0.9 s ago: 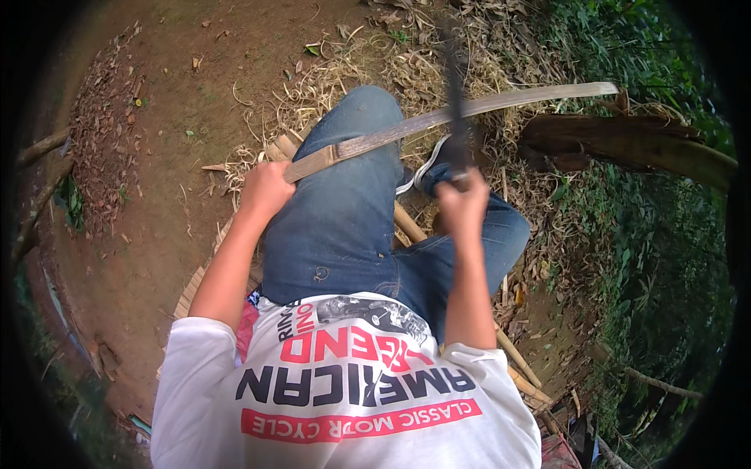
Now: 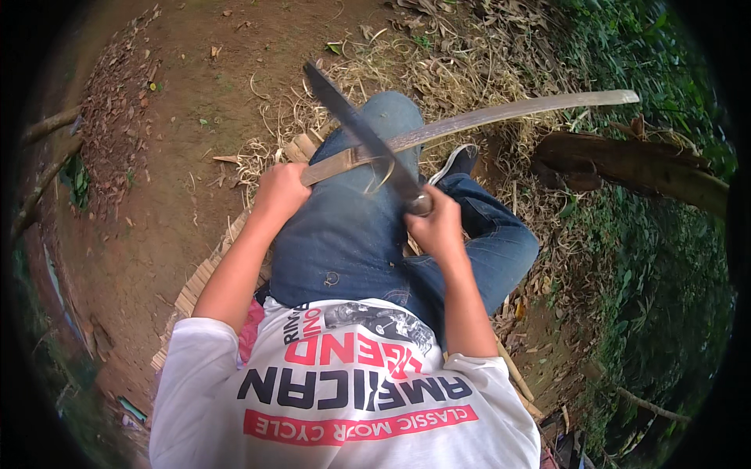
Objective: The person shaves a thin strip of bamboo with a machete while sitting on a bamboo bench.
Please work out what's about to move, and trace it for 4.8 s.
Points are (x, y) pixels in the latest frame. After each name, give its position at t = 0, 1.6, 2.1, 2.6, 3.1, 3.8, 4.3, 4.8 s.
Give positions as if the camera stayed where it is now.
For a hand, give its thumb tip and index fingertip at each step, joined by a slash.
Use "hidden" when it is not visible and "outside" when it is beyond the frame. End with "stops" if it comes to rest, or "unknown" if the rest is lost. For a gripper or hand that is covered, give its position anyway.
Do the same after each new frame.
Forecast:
machete: (368, 138) (448, 148) (498, 149) (494, 128) (509, 133) (505, 126) (479, 126) (510, 122)
thin bamboo strip: (453, 124) (423, 113) (447, 166) (448, 156) (446, 163) (458, 146) (452, 147) (460, 139)
left hand: (304, 181)/(307, 170) (313, 180)/(301, 168) (299, 212)/(286, 203) (303, 207)/(290, 204) (310, 205)/(279, 203) (323, 207)/(286, 219) stops
right hand: (415, 210)/(421, 190) (440, 235)/(443, 225) (471, 221)/(476, 213) (478, 196)/(486, 186) (488, 200)/(493, 193) (489, 194)/(495, 184) (484, 201)/(490, 187) (481, 196)/(487, 184)

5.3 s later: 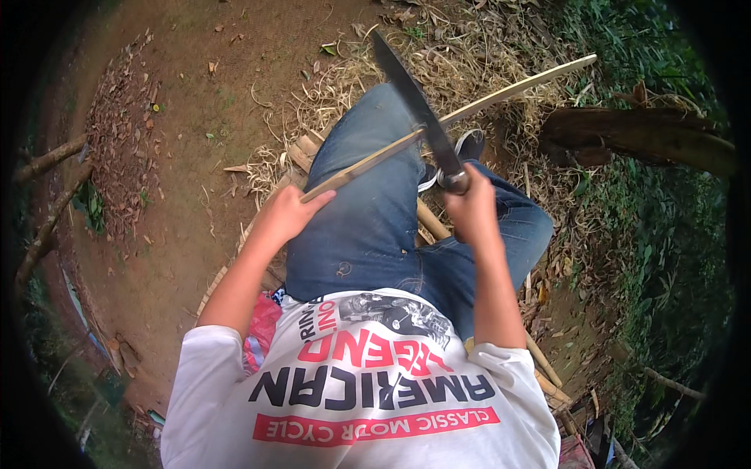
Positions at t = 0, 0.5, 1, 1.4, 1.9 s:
machete: (425, 117) (405, 114) (456, 103) (431, 109) (360, 151)
thin bamboo strip: (448, 118) (450, 111) (443, 112) (446, 106) (444, 101)
right hand: (456, 188)/(462, 174) (442, 194)/(447, 176) (442, 191)/(450, 175) (429, 197)/(436, 179) (410, 220)/(412, 196)

